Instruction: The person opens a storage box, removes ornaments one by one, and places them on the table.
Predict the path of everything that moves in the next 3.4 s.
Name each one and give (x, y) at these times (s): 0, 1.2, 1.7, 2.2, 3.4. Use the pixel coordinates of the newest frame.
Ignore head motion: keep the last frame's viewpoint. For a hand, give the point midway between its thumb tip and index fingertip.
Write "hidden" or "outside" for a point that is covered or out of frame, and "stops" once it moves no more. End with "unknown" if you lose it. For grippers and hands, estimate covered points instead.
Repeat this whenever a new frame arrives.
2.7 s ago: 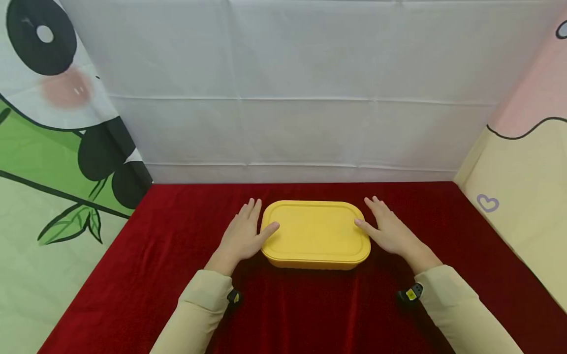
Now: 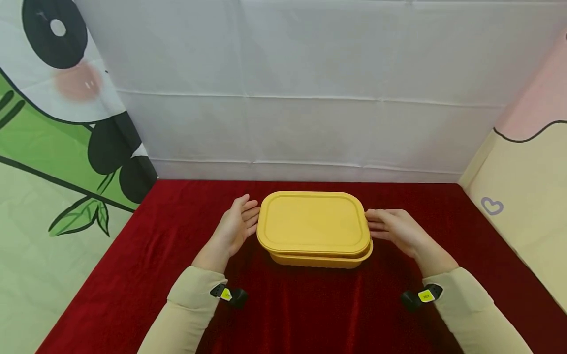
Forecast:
yellow box lid: (314, 222) (287, 218) (271, 218) (255, 219) (229, 224)
left hand: (246, 198) (221, 197) (206, 198) (189, 198) unknown
right hand: (358, 212) (333, 206) (318, 207) (301, 207) (273, 212)

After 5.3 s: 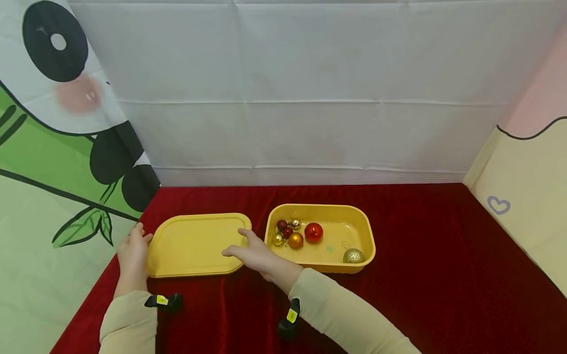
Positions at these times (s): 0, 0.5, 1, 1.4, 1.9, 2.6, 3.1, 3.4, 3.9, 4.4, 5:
large gold glitter ball ornament: (353, 258) (353, 258) (353, 258) (353, 258) (353, 258) (353, 258) (353, 258) (344, 259) (331, 257) (326, 257) (328, 254)
right hand: (224, 239) (221, 244) (226, 237) (248, 232) (280, 230) (316, 228) (328, 235) (322, 232) (314, 244) (310, 250) (314, 252)

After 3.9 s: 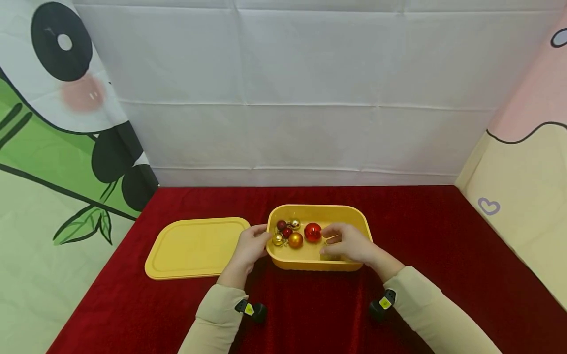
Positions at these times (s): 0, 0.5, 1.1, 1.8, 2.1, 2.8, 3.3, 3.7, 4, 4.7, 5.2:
large gold glitter ball ornament: (330, 255) (325, 255) (327, 251) (337, 235) (347, 229) (367, 226) (382, 220) (388, 223) (391, 227) (394, 231) (395, 232)
right hand: (313, 242) (309, 248) (313, 250) (324, 232) (335, 226) (357, 221) (372, 215) (378, 217) (380, 220) (382, 225) (383, 225)

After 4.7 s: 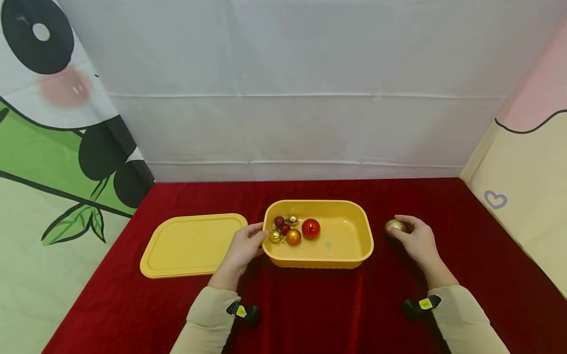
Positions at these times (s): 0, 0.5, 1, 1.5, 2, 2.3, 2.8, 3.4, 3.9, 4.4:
right hand: (383, 221) (384, 221) (387, 214) (383, 210) (368, 209) (356, 209) (337, 210) (317, 212) (304, 214) (301, 219)

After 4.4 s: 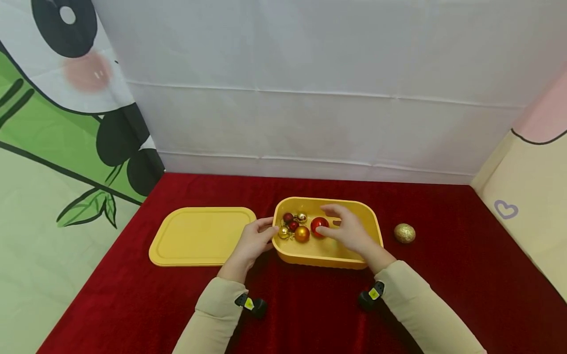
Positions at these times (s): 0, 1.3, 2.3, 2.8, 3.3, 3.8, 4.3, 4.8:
large shiny red ball ornament: (320, 227) (320, 227) (322, 222) (330, 212) (346, 209) (367, 209) (382, 212) (400, 212)
right hand: (310, 217) (310, 223) (313, 218) (321, 210) (336, 206) (358, 207) (375, 209) (394, 209)

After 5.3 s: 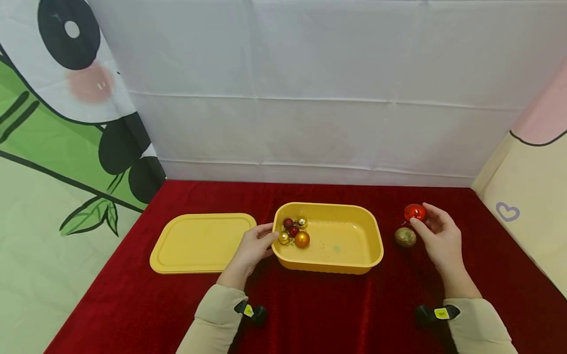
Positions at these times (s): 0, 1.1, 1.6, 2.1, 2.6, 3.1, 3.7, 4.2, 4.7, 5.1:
large shiny red ball ornament: (415, 213) (431, 216) (428, 222) (425, 227) (419, 229) (419, 229) (419, 229) (419, 229) (419, 229) hidden
right hand: (407, 212) (424, 214) (420, 220) (417, 224) (414, 226) (417, 223) (422, 221) (421, 218) (411, 216) (401, 217)

